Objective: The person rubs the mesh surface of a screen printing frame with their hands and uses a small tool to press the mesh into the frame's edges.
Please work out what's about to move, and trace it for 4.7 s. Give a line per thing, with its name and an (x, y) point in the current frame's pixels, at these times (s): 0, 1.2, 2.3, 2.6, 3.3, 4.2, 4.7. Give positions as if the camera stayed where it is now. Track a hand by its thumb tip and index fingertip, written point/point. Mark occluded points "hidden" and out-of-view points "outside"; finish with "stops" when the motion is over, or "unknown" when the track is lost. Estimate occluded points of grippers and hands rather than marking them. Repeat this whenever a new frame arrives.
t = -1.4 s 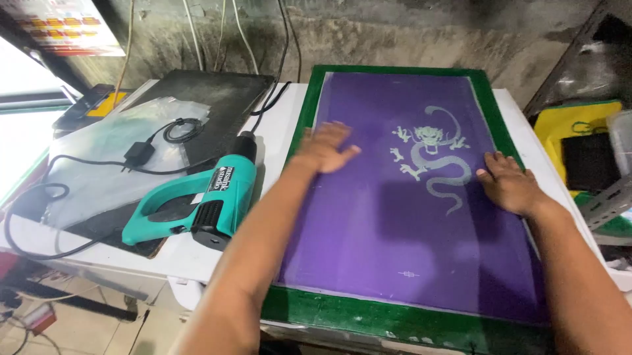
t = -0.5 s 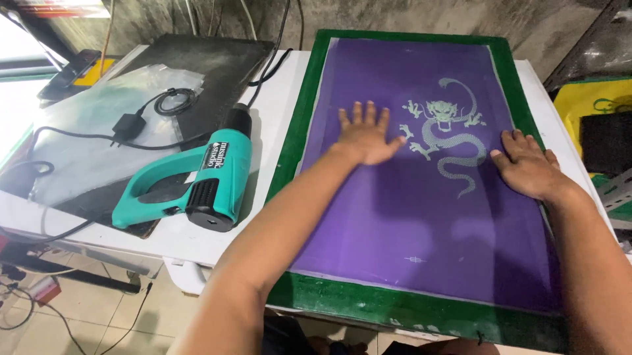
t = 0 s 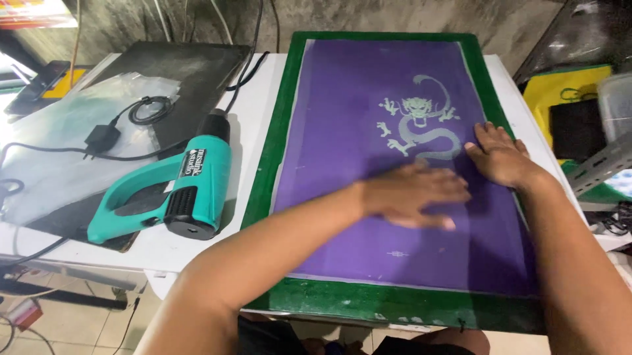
left hand: (452, 227)/(473, 194) (347, 127)/(338, 111) (335, 134)/(330, 112) (337, 135)/(331, 113) (338, 135)/(333, 116) (303, 168)/(276, 138) (365, 282)/(359, 234)
right hand: (467, 144)/(478, 124) (358, 190)/(347, 166) (377, 140)/(375, 119) (476, 119)/(508, 102) (439, 129)/(458, 113) (538, 190)/(557, 161) (422, 270)/(425, 241)

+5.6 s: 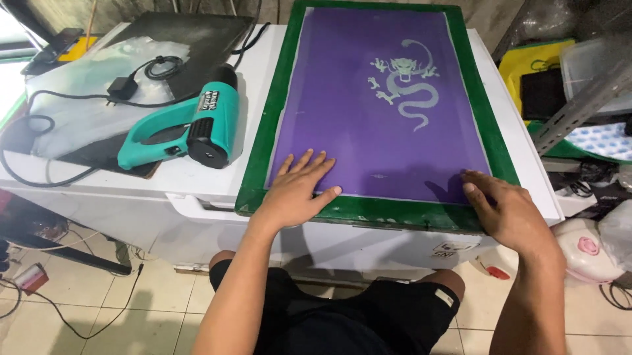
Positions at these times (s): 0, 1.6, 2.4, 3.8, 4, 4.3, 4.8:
left hand: (339, 188)/(333, 159) (346, 194)/(340, 163) (346, 194)/(338, 163) (366, 205)/(348, 164) (372, 241)/(375, 199) (368, 283)/(405, 244) (333, 192)/(320, 160)
right hand: (467, 187)/(460, 176) (616, 211)/(556, 149) (618, 216)/(551, 175) (605, 173)/(533, 126) (471, 202)/(454, 166) (399, 259)/(395, 199) (418, 205)/(437, 169)

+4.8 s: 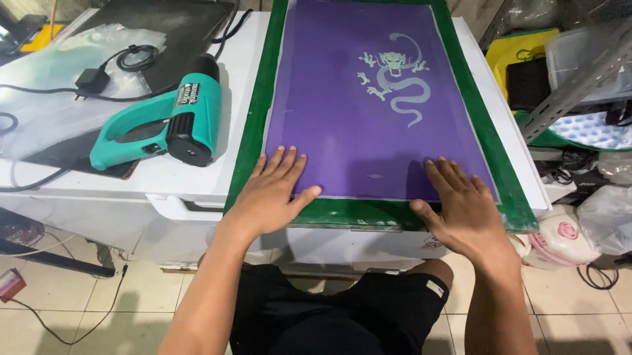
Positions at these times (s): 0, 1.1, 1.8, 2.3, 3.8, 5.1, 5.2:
left hand: (322, 189)/(308, 155) (325, 201)/(314, 167) (326, 203)/(315, 167) (325, 204)/(315, 166) (324, 204)/(316, 162) (421, 220)/(420, 197) (434, 265)/(435, 261)
right hand: (409, 200)/(428, 162) (393, 209)/(403, 176) (405, 209)/(412, 177) (400, 209)/(413, 175) (412, 211)/(410, 177) (441, 187)/(436, 177) (469, 185)/(459, 184)

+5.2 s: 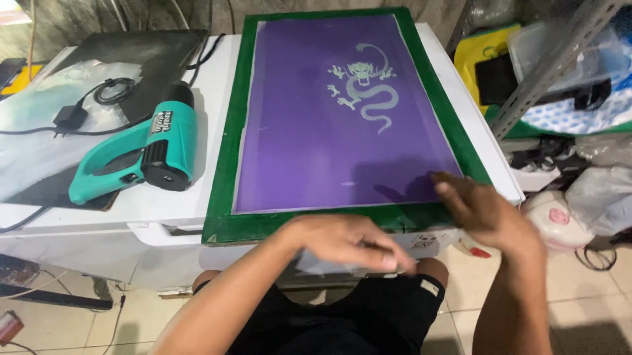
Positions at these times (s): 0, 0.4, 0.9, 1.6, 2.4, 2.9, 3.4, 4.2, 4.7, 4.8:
left hand: (400, 268)/(408, 263) (377, 178)/(395, 153) (378, 193)/(385, 169) (376, 192)/(385, 172) (374, 193)/(379, 182) (376, 196)/(384, 177) (379, 194)/(382, 167) (285, 145)/(266, 125) (366, 183)/(352, 146) (414, 204)/(424, 185)
right hand: (436, 184)/(431, 184) (439, 178)/(447, 190) (431, 185)/(423, 180) (425, 187)/(419, 175) (423, 188)/(418, 175) (419, 184)/(417, 178) (415, 190)/(416, 175) (414, 199)/(418, 173) (419, 193)/(418, 172) (425, 189)/(418, 173)

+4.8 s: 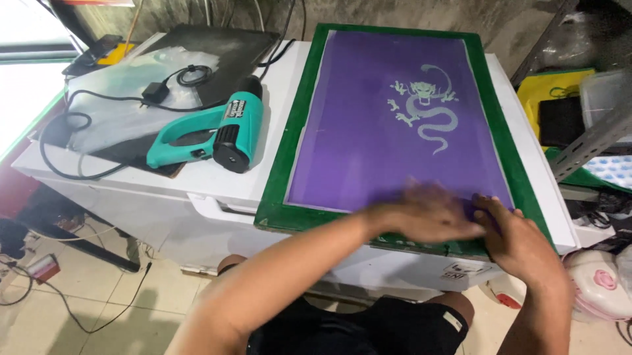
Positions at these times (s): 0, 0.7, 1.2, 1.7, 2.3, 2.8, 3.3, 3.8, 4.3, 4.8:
left hand: (476, 227)/(483, 213) (379, 134)/(361, 111) (486, 233)/(487, 224) (374, 161)/(382, 148) (358, 140)/(356, 126) (360, 122)/(348, 94) (407, 171)/(410, 147) (398, 157)/(388, 134) (400, 159)/(391, 138) (394, 152)/(383, 134)
right hand: (479, 219)/(472, 202) (486, 218)/(478, 204) (504, 204)/(494, 197) (446, 202)/(455, 189) (381, 155)/(379, 138) (490, 143)/(497, 127) (413, 168)/(412, 149) stops

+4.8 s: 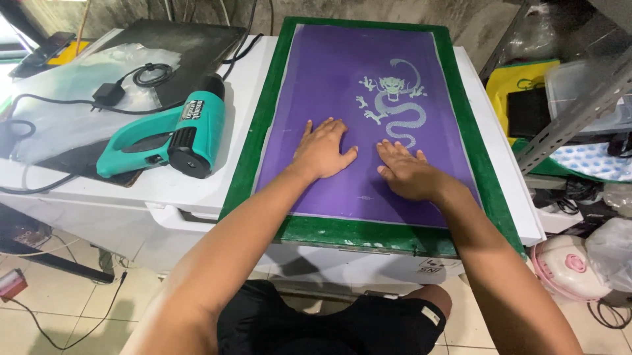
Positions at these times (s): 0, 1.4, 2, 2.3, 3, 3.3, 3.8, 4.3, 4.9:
left hand: (356, 149)/(346, 131) (360, 152)/(349, 130) (341, 149)/(344, 134) (342, 147)/(346, 137) (345, 147)/(345, 140) stops

